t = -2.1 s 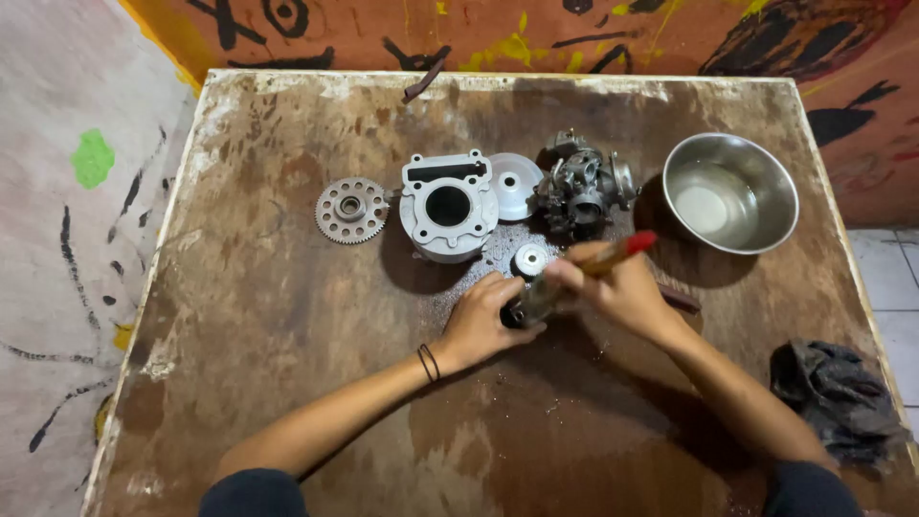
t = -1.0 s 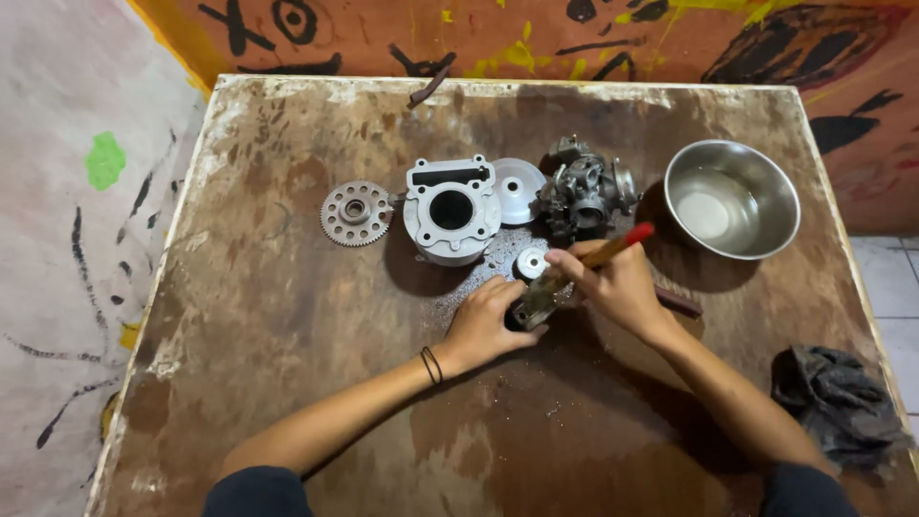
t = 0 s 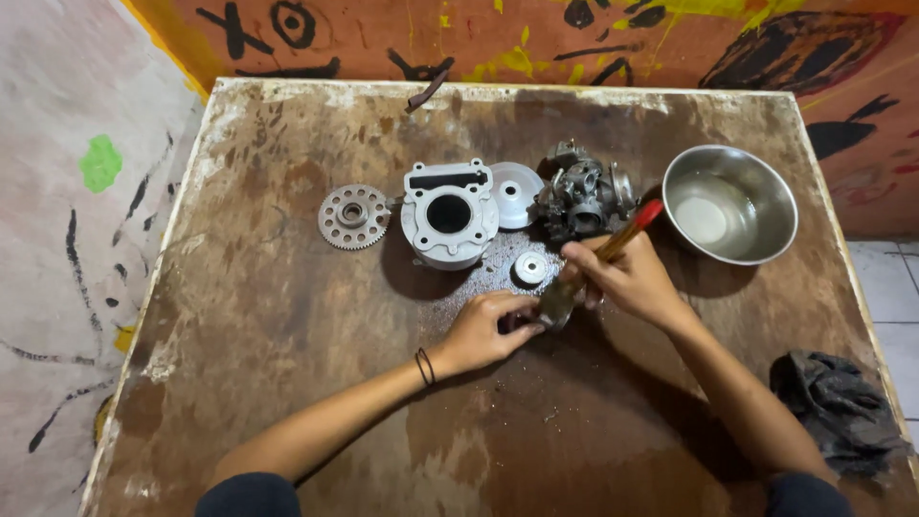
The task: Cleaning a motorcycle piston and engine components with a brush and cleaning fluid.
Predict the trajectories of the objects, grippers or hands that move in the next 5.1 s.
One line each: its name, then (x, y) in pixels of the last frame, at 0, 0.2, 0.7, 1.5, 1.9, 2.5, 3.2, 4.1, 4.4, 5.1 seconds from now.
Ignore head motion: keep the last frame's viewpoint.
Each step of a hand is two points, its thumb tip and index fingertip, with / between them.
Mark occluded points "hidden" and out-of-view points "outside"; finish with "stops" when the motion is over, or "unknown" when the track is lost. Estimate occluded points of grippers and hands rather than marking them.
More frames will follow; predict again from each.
wooden paintbrush with red tip: (597, 258) (606, 276) (597, 264) (601, 304) (590, 294) (587, 302) (589, 314) (594, 299) (589, 299) (599, 289)
left hand: (537, 330)/(538, 307) (542, 339)/(533, 322) (542, 337)/(533, 312) (532, 345)/(547, 287) (546, 351)/(548, 291) (538, 347)/(539, 298) (531, 342)/(553, 288) (531, 341)/(550, 288) (547, 344)/(552, 288) (549, 347)/(545, 298)
right hand: (569, 248)/(568, 274) (576, 281)/(572, 303) (569, 264)/(567, 282) (569, 360)/(559, 321) (560, 334)/(556, 304) (558, 333)/(562, 310) (561, 360)/(559, 332) (559, 337)/(560, 315) (555, 333)/(552, 309) (555, 300)/(558, 290)

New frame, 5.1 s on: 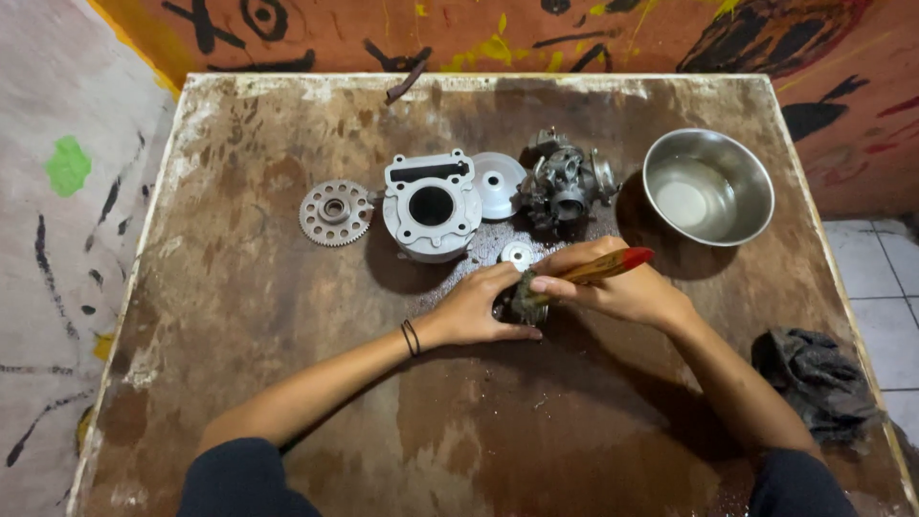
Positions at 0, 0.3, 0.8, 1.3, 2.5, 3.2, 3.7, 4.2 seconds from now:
wooden paintbrush with red tip: (579, 276) (582, 274) (578, 272) (582, 285) (567, 304) (575, 289) (574, 294) (571, 299)
left hand: (534, 336)/(529, 288) (535, 342)/(525, 287) (539, 343)/(527, 293) (525, 339)/(534, 289) (532, 331)/(533, 275) (530, 331)/(524, 276) (517, 327)/(534, 271) (516, 331)/(534, 273)
right hand: (536, 288)/(540, 279) (543, 286)/(538, 282) (539, 278)/(538, 279) (542, 303)/(543, 299) (530, 318)/(551, 313) (535, 308)/(538, 301) (536, 312)/(546, 305) (537, 321)/(535, 310)

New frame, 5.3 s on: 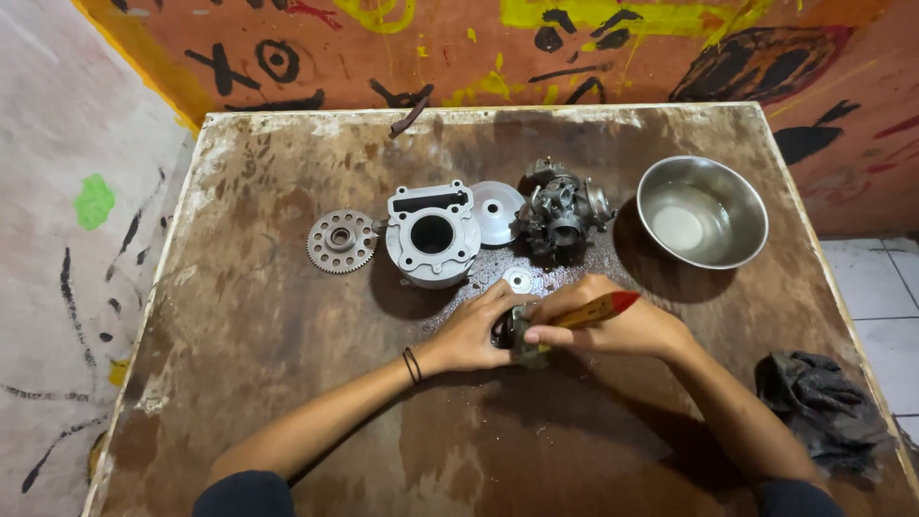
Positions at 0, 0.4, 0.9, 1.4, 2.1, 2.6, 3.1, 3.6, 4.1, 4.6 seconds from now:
wooden paintbrush with red tip: (570, 320) (570, 308) (576, 310) (579, 309) (574, 314) (574, 299) (574, 298) (568, 312) (568, 322) (567, 333)
right hand: (533, 340)/(530, 327) (526, 321)/(530, 309) (539, 329)/(540, 318) (544, 330)/(548, 322) (534, 328)/(548, 328) (536, 301)/(538, 300) (535, 299)/(536, 298) (528, 316)/(539, 313) (528, 333)/(548, 328) (527, 350)/(540, 343)

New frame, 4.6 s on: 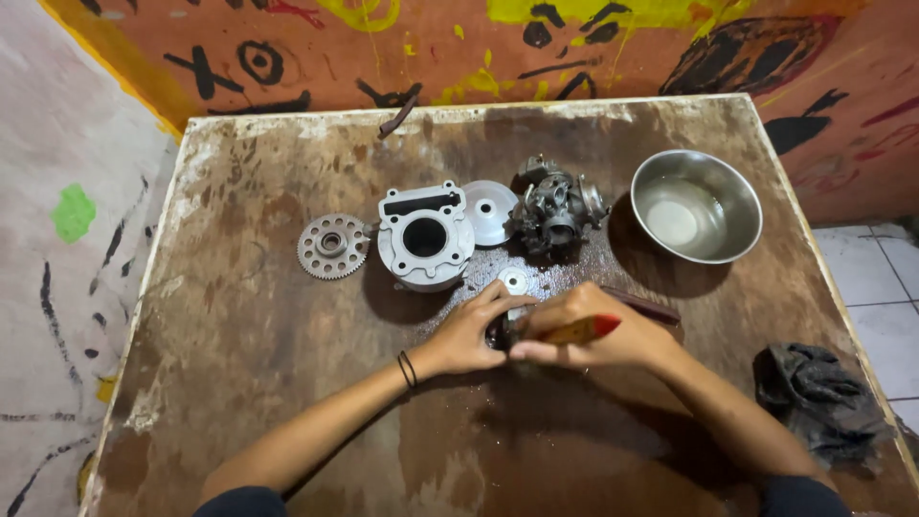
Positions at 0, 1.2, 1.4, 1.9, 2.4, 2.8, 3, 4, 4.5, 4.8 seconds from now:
wooden paintbrush with red tip: (560, 335) (558, 321) (557, 326) (555, 319) (551, 314) (557, 316) (565, 315) (568, 303) (569, 329) (567, 331)
left hand: (511, 356)/(532, 299) (523, 361)/(531, 301) (523, 362)/(532, 304) (524, 362)/(521, 314) (522, 361)/(518, 314) (515, 365)/(527, 300) (520, 366)/(527, 305) (522, 364)/(528, 291) (517, 363)/(531, 296) (515, 365)/(533, 297)
right hand: (521, 353)/(534, 345) (522, 328)/(528, 330) (523, 334)/(528, 332) (517, 330)/(544, 325) (517, 315)/(530, 311) (519, 323)/(526, 323) (524, 324)/(540, 327) (530, 310)/(538, 310) (526, 346)/(535, 343) (526, 347)/(539, 342)

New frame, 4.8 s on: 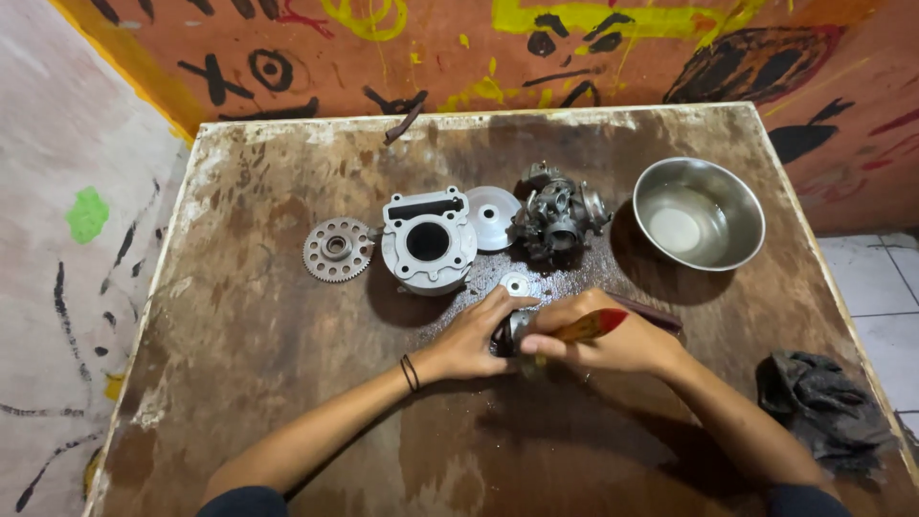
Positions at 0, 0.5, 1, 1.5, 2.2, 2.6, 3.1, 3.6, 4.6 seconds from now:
wooden paintbrush with red tip: (569, 333) (571, 320) (570, 325) (561, 319) (561, 331) (556, 330) (562, 315) (560, 323) (561, 332)
left hand: (518, 367)/(535, 300) (527, 365)/(526, 305) (525, 367)/(527, 302) (527, 365)/(528, 298) (523, 369)/(532, 304) (526, 365)/(526, 307) (528, 367)/(522, 314) (528, 367)/(532, 303) (519, 368)/(535, 301)
right hand: (528, 349)/(541, 345) (528, 325)/(526, 316) (533, 342)/(552, 335) (523, 329)/(525, 317) (522, 355)/(517, 338) (518, 349)/(537, 342) (522, 329)/(525, 317) (526, 344)/(547, 337) (521, 348)/(541, 347)

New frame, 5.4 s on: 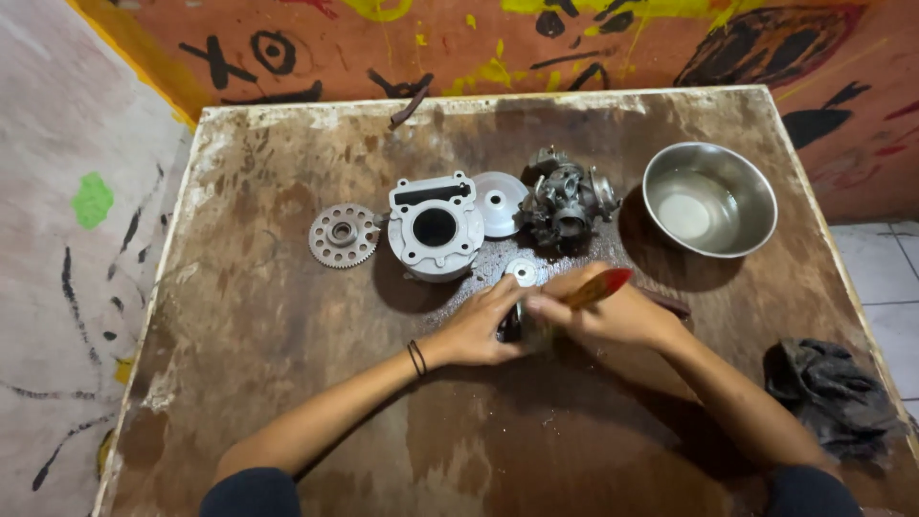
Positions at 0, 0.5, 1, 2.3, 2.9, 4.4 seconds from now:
wooden paintbrush with red tip: (572, 302) (563, 314) (567, 307) (566, 311) (568, 317) (716, 208)
left hand: (527, 352)/(538, 289) (524, 353)/(538, 289) (536, 360)/(540, 272) (530, 368)/(540, 277) (529, 358)/(539, 266) (535, 350)/(541, 296)
right hand: (532, 304)/(552, 318) (526, 323)/(555, 326) (529, 321)/(548, 326) (529, 326)/(550, 322) (532, 344)/(554, 345) (674, 203)/(690, 202)

